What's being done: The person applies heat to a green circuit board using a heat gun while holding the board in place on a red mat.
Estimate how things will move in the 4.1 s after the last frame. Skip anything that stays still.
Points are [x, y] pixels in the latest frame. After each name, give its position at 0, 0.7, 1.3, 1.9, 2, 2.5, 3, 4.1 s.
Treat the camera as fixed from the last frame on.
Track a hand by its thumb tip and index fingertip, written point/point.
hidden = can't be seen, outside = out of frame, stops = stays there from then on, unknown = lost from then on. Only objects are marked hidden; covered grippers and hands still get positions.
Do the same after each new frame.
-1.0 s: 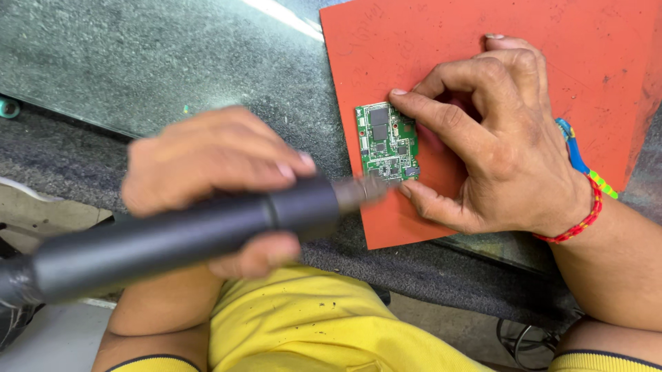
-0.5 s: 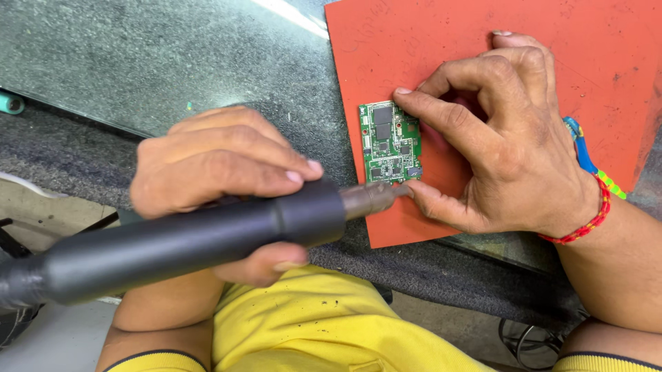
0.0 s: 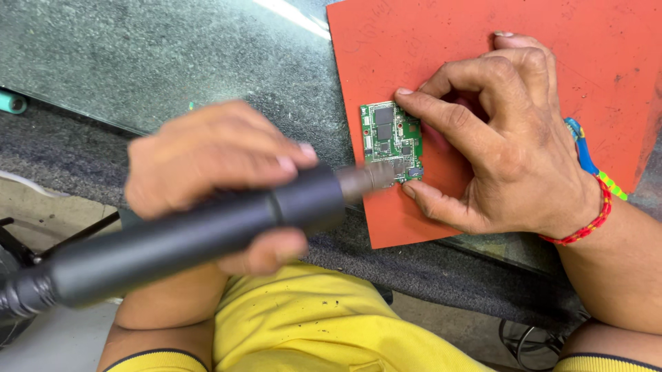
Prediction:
black heat gun: [202, 232] [203, 210] [188, 207] [198, 237] [173, 224] [167, 209] [185, 209] [193, 206]
green circuit board: [392, 142] [394, 146] [398, 147] [392, 159] [392, 155] [401, 146] [404, 136] [409, 130]
left hand: [295, 208]/[270, 144] [306, 193]/[270, 148] [272, 160]/[239, 124] [292, 198]/[260, 151] [287, 233]/[267, 181] [259, 185]/[238, 134] [279, 211]/[262, 167] [276, 209]/[271, 168]
right hand: [409, 181]/[406, 100] [408, 178]/[406, 97] [400, 192]/[410, 99] [386, 221]/[404, 105] [366, 219]/[405, 102] [423, 167]/[407, 111] [423, 156]/[424, 98] [433, 150]/[435, 100]

